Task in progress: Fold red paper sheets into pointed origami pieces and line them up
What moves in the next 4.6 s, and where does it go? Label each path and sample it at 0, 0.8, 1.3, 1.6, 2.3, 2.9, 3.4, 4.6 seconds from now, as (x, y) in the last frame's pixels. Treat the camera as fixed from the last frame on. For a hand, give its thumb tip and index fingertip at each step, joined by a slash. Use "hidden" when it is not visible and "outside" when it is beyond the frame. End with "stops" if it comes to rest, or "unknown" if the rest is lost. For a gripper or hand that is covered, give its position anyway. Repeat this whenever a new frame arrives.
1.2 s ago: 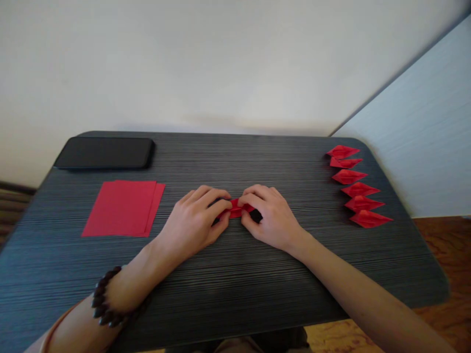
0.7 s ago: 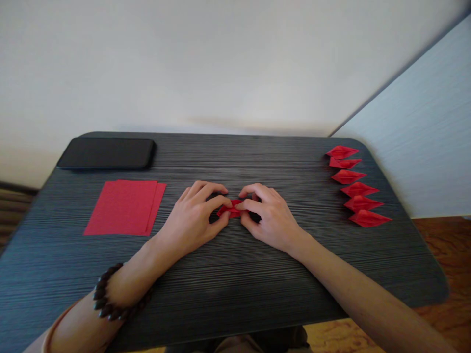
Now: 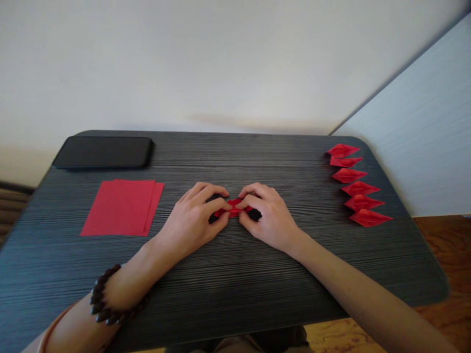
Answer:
red pointed origami boat: (233, 207) (238, 202) (234, 208) (234, 210) (233, 200) (238, 194) (323, 227) (378, 240)
left hand: (226, 211)/(232, 211) (220, 207)/(222, 205) (221, 211)/(223, 205) (223, 214)/(222, 205) (225, 209)/(227, 189) (236, 213)/(234, 184) (242, 222)/(246, 199) (242, 227)/(247, 201)
right hand: (243, 211)/(238, 211) (256, 205)/(251, 193) (251, 210)/(245, 206) (249, 211)/(243, 208) (252, 203)/(247, 198) (263, 192)/(257, 188) (357, 240)/(344, 222) (273, 211)/(266, 206)

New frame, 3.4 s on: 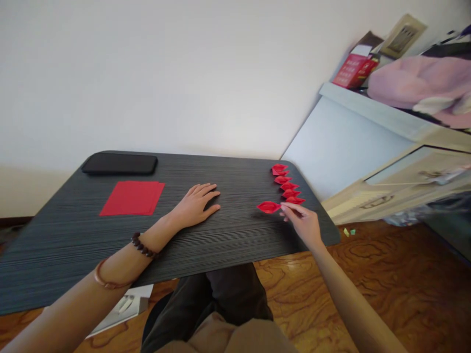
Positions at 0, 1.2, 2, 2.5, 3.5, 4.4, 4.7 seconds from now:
red pointed origami boat: (269, 207) (297, 208) stops
red square paper sheet: (130, 198) (130, 198) (131, 198) (123, 196) (127, 198) (210, 190) (213, 188)
left hand: (219, 207)/(222, 194) (219, 209)/(222, 195) (153, 198)/(147, 203) (133, 194)/(120, 193) (131, 192)/(114, 207) (203, 178)/(200, 181) (205, 185)/(202, 185)
right hand: (284, 208)/(281, 204) (239, 199)/(235, 197) (216, 185)/(212, 181) (213, 185)/(209, 181) (212, 185)/(208, 181) (218, 186)/(219, 179) (221, 184)/(220, 184)

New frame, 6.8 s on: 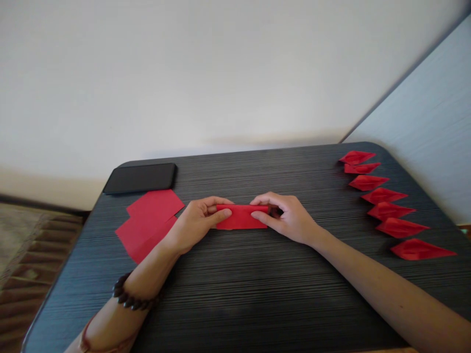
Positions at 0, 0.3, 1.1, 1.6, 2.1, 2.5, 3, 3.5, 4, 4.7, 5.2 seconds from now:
red square paper sheet: (241, 217) (242, 217) (241, 217) (241, 217) (241, 216) (249, 228) (245, 224) (231, 209) (244, 222) (259, 219) (249, 233)
left hand: (233, 211)/(235, 207) (232, 212)/(234, 206) (232, 212)/(234, 206) (232, 211)/(236, 205) (232, 209)/(237, 205) (245, 223)/(249, 217) (240, 214)/(241, 212) (222, 200)/(223, 196) (238, 215)/(239, 213) (218, 208)/(222, 208) (245, 225)/(250, 227)
right hand: (254, 216)/(251, 208) (255, 217)/(252, 207) (255, 215)/(251, 206) (254, 216)/(252, 207) (256, 214)/(252, 207) (251, 220)/(252, 219) (255, 218)/(254, 220) (268, 207)/(268, 211) (253, 219)/(250, 222) (266, 213)/(264, 218) (256, 227)/(254, 230)

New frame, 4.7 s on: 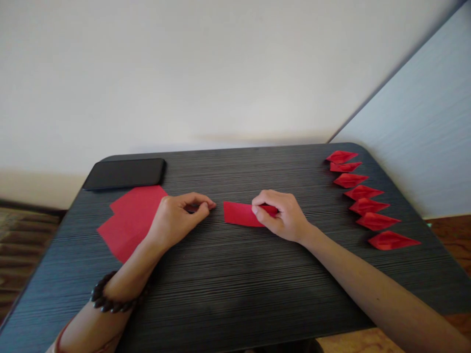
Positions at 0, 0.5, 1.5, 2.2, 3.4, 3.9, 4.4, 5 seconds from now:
red square paper sheet: (249, 215) (240, 229) (247, 224) (234, 223) (236, 210) stops
left hand: (209, 204)/(213, 204) (236, 221)/(240, 223) (219, 220)/(223, 223) (225, 214)/(226, 218) (227, 220)/(236, 208) (221, 217)/(233, 206) (222, 217)/(233, 203) (224, 217)/(235, 201)
right hand: (256, 209)/(254, 213) (247, 223)/(244, 226) (257, 211)/(256, 218) (253, 214)/(252, 220) (251, 214)/(240, 203) (253, 214)/(237, 205) (251, 216)/(237, 205) (257, 220)/(241, 208)

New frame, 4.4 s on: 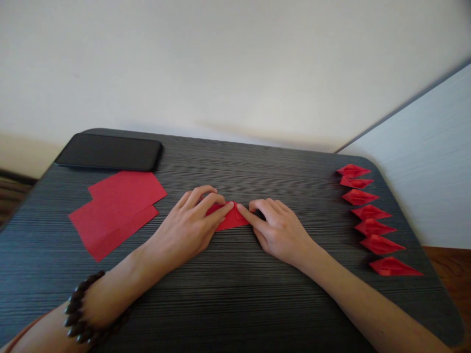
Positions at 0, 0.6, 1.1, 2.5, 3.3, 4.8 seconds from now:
red square paper sheet: (231, 217) (234, 216) (232, 216) (242, 227) (245, 208) (240, 210)
left hand: (220, 219)/(234, 205) (223, 220)/(236, 203) (223, 220)/(238, 204) (231, 236)/(244, 215) (240, 236)/(245, 216) (232, 236)/(248, 225)
right hand: (252, 222)/(238, 208) (258, 227)/(242, 211) (255, 223)/(242, 208) (253, 230)/(255, 199) (255, 221)/(254, 222) (255, 215)/(258, 216)

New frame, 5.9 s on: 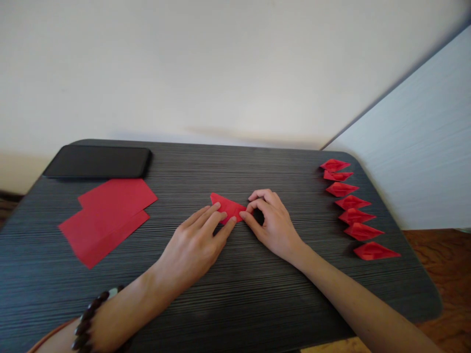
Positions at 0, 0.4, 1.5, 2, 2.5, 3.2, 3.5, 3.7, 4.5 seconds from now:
red square paper sheet: (229, 209) (229, 209) (231, 210) (231, 210) (231, 210) (233, 218) (232, 221) (233, 222) (230, 226)
left hand: (225, 233)/(236, 221) (227, 232)/(237, 222) (219, 239)/(232, 228) (221, 238)/(232, 228) (223, 238)/(233, 227) (223, 227)/(231, 217) (225, 225)/(228, 207) (223, 224)/(230, 211) (217, 225)/(213, 222)
right hand: (244, 213)/(248, 215) (245, 213)/(248, 214) (254, 214)/(245, 209) (254, 216)/(248, 206) (248, 218)/(247, 205) (239, 222)/(239, 205) (241, 221)/(236, 212) (242, 223)/(236, 215) (243, 220)/(236, 218)

